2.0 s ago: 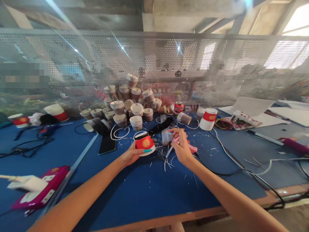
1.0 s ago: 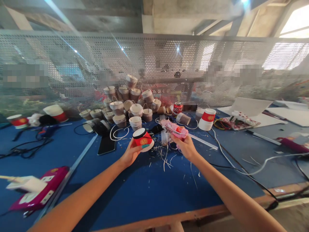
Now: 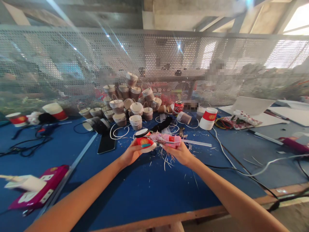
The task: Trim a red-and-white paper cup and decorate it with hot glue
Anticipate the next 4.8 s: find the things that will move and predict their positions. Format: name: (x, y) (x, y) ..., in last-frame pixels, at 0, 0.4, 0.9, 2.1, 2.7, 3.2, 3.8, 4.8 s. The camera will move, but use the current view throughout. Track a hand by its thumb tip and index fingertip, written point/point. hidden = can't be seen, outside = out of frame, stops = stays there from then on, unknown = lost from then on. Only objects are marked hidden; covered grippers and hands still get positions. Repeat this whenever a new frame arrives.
pink hot glue gun: (169, 139) (170, 137) (170, 136) (187, 142) stops
right hand: (162, 146)/(164, 149) (163, 144)/(166, 147) (164, 142)/(163, 142) (169, 158)/(163, 149) (168, 159)/(163, 153) unknown

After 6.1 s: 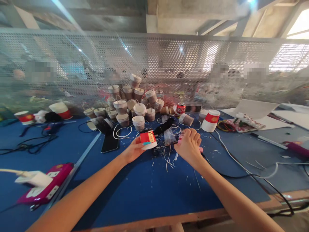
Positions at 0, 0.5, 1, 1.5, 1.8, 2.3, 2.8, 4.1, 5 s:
pink hot glue gun: (183, 141) (185, 132) (173, 140) (170, 141) (172, 140) (173, 138) (181, 140) (185, 148) (185, 148)
right hand: (179, 144)/(183, 133) (184, 136)/(188, 135) (168, 144)/(169, 152) (166, 146)/(168, 154) (167, 144)/(169, 149) (168, 142)/(170, 147) (179, 144)/(181, 136) (169, 162)/(163, 156) (174, 144)/(176, 134)

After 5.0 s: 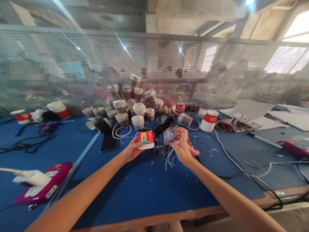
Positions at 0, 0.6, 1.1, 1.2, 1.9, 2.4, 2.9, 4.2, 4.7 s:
red-and-white paper cup with black rim: (146, 139) (137, 132) (126, 131) (123, 138) (138, 135) (147, 142) (146, 141) (141, 139) (143, 141)
pink hot glue gun: (190, 148) (190, 148) (190, 148) (190, 148) (190, 148) (190, 148) (190, 148) hidden (175, 131)
bundle of black cords: (163, 126) (162, 129) (167, 117) (167, 115) (163, 120) stops
left hand: (143, 144)/(147, 135) (133, 138)/(142, 124) (118, 137)/(135, 127) (114, 143)/(135, 132) (133, 140)/(142, 131) (143, 148)/(150, 136) (140, 147)/(150, 137) (140, 144)/(145, 134) (139, 145)/(147, 137)
right hand: (173, 144)/(175, 134) (160, 140)/(156, 130) (168, 121)/(165, 117) (169, 118)/(166, 114) (165, 122)/(165, 116) (159, 147)/(156, 147) (169, 142)/(166, 139) unknown

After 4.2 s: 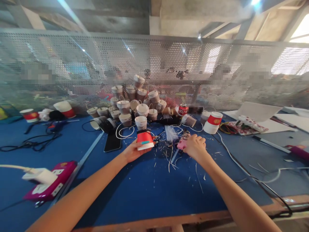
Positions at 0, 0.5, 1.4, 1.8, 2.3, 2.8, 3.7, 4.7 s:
pink hot glue gun: hidden (180, 132) (171, 140) (174, 139) (176, 137) (181, 140) (189, 145) (189, 145)
left hand: (143, 144)/(148, 135) (143, 145)/(150, 138) (147, 150)/(152, 140) (145, 149)/(152, 139) (143, 147)/(151, 137) (144, 146)/(150, 135) (147, 150)/(153, 139) (146, 152)/(154, 138)

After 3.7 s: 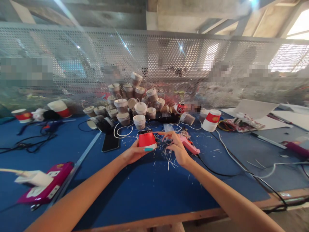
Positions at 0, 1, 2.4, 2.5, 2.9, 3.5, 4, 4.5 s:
pink hot glue gun: (187, 143) (187, 143) (181, 140) (181, 140) (182, 126) (175, 137) stops
left hand: (146, 150)/(152, 138) (145, 151)/(153, 137) (142, 143)/(146, 132) (142, 143)/(146, 132) (144, 146)/(150, 136) (145, 146)/(151, 138) (145, 145)/(151, 138) (146, 148)/(152, 140)

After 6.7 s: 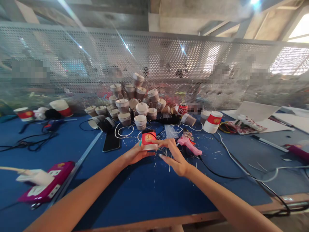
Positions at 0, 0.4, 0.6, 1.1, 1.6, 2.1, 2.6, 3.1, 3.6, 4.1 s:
left hand: (144, 146)/(155, 141) (146, 149)/(154, 138) (146, 150)/(153, 139) (146, 151)/(155, 139) stops
right hand: (163, 156)/(159, 150) (164, 151)/(161, 144) (170, 143)/(169, 140) (161, 155)/(159, 151) (172, 144)/(171, 139) (161, 156)/(161, 153) (171, 143)/(169, 140) (162, 153)/(162, 152) (161, 158)/(161, 156) (174, 141)/(175, 137)

